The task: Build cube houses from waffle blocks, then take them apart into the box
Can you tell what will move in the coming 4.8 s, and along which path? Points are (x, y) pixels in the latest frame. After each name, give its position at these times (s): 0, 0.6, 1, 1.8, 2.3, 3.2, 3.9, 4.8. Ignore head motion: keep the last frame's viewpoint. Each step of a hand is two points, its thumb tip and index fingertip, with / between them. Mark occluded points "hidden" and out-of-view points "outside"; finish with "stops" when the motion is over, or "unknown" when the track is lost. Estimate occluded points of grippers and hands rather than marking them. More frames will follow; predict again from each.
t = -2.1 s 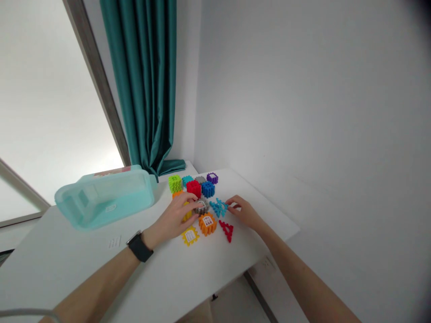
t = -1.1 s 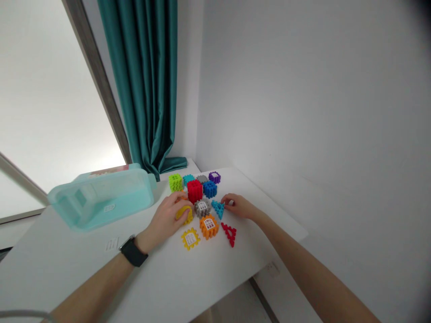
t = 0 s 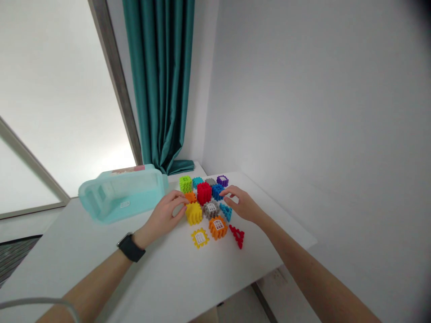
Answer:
left hand: (186, 207)/(190, 206) (128, 226)/(134, 226) (124, 243)/(126, 234) (139, 230)/(137, 234) (139, 234)/(137, 219) (138, 239)/(140, 224) (140, 240)/(142, 225) (138, 241)/(140, 228)
right hand: (224, 198)/(220, 197) (169, 213)/(163, 213) (148, 236)/(141, 234) (149, 232)/(148, 234) (148, 227)/(149, 232) (138, 236)/(143, 242) (142, 231)/(141, 242) (147, 238)/(140, 226)

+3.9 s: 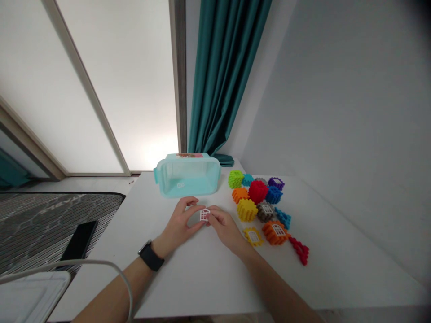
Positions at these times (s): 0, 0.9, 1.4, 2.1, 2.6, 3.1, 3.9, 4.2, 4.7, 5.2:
small white window insert: (205, 214) (206, 214) (207, 214) (219, 213) (287, 218) (307, 221) (301, 220) (313, 221) hidden hidden
left hand: (202, 220)/(206, 208) (201, 221)/(204, 210) (202, 221)/(204, 209) (208, 221)/(213, 203) (264, 212)/(272, 207) (279, 216)/(286, 214) (280, 215)/(286, 214) (278, 213)/(283, 213) (253, 199)/(259, 200) (185, 196)/(186, 194)
right hand: (206, 214)/(203, 223) (207, 221)/(203, 208) (208, 222)/(207, 208) (221, 219)/(221, 208) (287, 226)/(289, 213) (302, 220)/(300, 214) (303, 223)/(294, 218) (311, 221)/(301, 214) (300, 199)/(289, 193) (210, 197)/(204, 192)

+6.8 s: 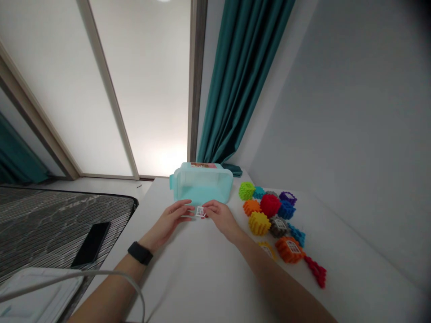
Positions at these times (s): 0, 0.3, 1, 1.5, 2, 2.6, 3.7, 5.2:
small white window insert: (201, 212) (205, 219) (204, 219) (204, 218) (205, 219) (206, 219) (205, 219) (202, 228)
left hand: (188, 207)/(191, 203) (205, 221)/(204, 214) (205, 219)/(203, 215) (204, 216)/(204, 215) (203, 216)/(203, 216) (204, 227)/(208, 217) (199, 225)/(204, 214) (203, 232)/(204, 223)
right hand: (203, 209)/(202, 210) (209, 216)/(209, 218) (209, 221)/(208, 217) (209, 225)/(202, 218) (210, 223)/(204, 221) (210, 220)/(208, 216) (209, 227)/(206, 217) (206, 224)/(204, 236)

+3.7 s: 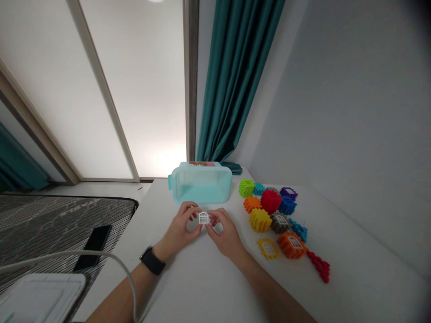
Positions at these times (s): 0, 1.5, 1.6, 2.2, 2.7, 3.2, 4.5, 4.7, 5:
small white window insert: (204, 218) (202, 227) (203, 226) (205, 218) (224, 217) (264, 218) (301, 224) (311, 225) (326, 228)
left hand: (198, 224)/(203, 213) (203, 232)/(203, 222) (203, 231)/(203, 222) (203, 217)/(202, 222) (222, 213)/(219, 221) (266, 215)/(261, 224) (294, 219)/(290, 228) (304, 218)/(302, 225) (298, 212)/(298, 217)
right hand: (209, 226)/(206, 216) (205, 223)/(204, 235) (205, 223)/(204, 234) (210, 220)/(208, 220) (230, 225)/(226, 218) (266, 228)/(266, 215) (296, 231)/(297, 219) (309, 231)/(308, 218) (321, 225)/(319, 221)

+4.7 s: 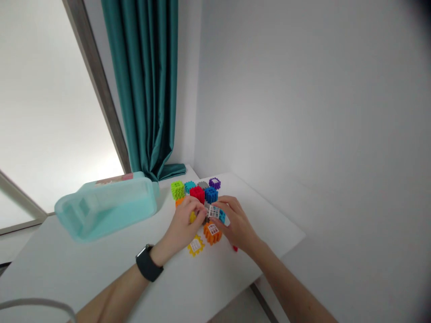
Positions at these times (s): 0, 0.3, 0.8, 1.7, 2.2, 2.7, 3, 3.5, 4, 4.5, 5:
small white window insert: (214, 212) (236, 205) (230, 206) (233, 206) hidden hidden hidden hidden hidden hidden hidden
left hand: (205, 210)/(205, 217) (204, 205)/(205, 209) (213, 207)/(214, 208) (211, 206)/(211, 208) (204, 209)/(205, 210) (160, 214)/(163, 213) (122, 234)/(127, 233) (114, 250)/(119, 250) (116, 253)/(122, 251) (117, 255)/(122, 251) (116, 257)/(122, 252)
right hand: (213, 218)/(212, 207) (232, 204)/(232, 200) (228, 208)/(228, 204) (229, 206)/(228, 202) (226, 200)/(222, 199) (188, 201)/(183, 199) (155, 213)/(149, 209) (131, 250)/(129, 238) (133, 251)/(130, 240) stops

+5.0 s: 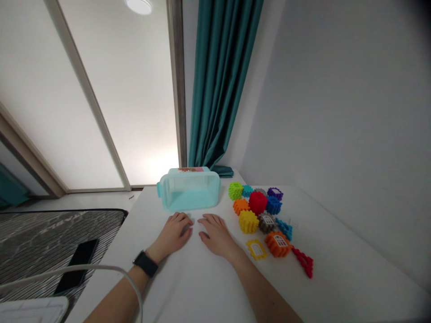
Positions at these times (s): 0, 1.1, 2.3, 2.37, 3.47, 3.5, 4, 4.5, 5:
translucent turquoise plastic box: (189, 188) (189, 188) (181, 197) (182, 197) (188, 192) (189, 193) (190, 195) (193, 195) (197, 195)
stack of lime green waffle blocks: (236, 190) (236, 190) (236, 190) (234, 188) (228, 173) (223, 173) (204, 205) stops
stack of red square waffle blocks: (258, 202) (258, 202) (258, 202) (258, 202) (258, 202) (258, 202) (258, 202) (256, 205) (217, 183)
left hand: (190, 231)/(193, 228) (170, 211)/(172, 211) (160, 204)/(159, 200) (163, 206)/(161, 202) (176, 213)/(171, 212) (177, 214)/(172, 212) (179, 216)/(175, 214) (182, 219)/(178, 216) (183, 218)/(179, 217)
right hand: (203, 234)/(198, 223) (206, 226)/(203, 210) (225, 193)/(222, 186) (229, 192)/(226, 183) (224, 184)/(218, 173) (220, 184)/(214, 172) (247, 189)/(236, 178) (262, 211)/(249, 202) (215, 194)/(206, 176)

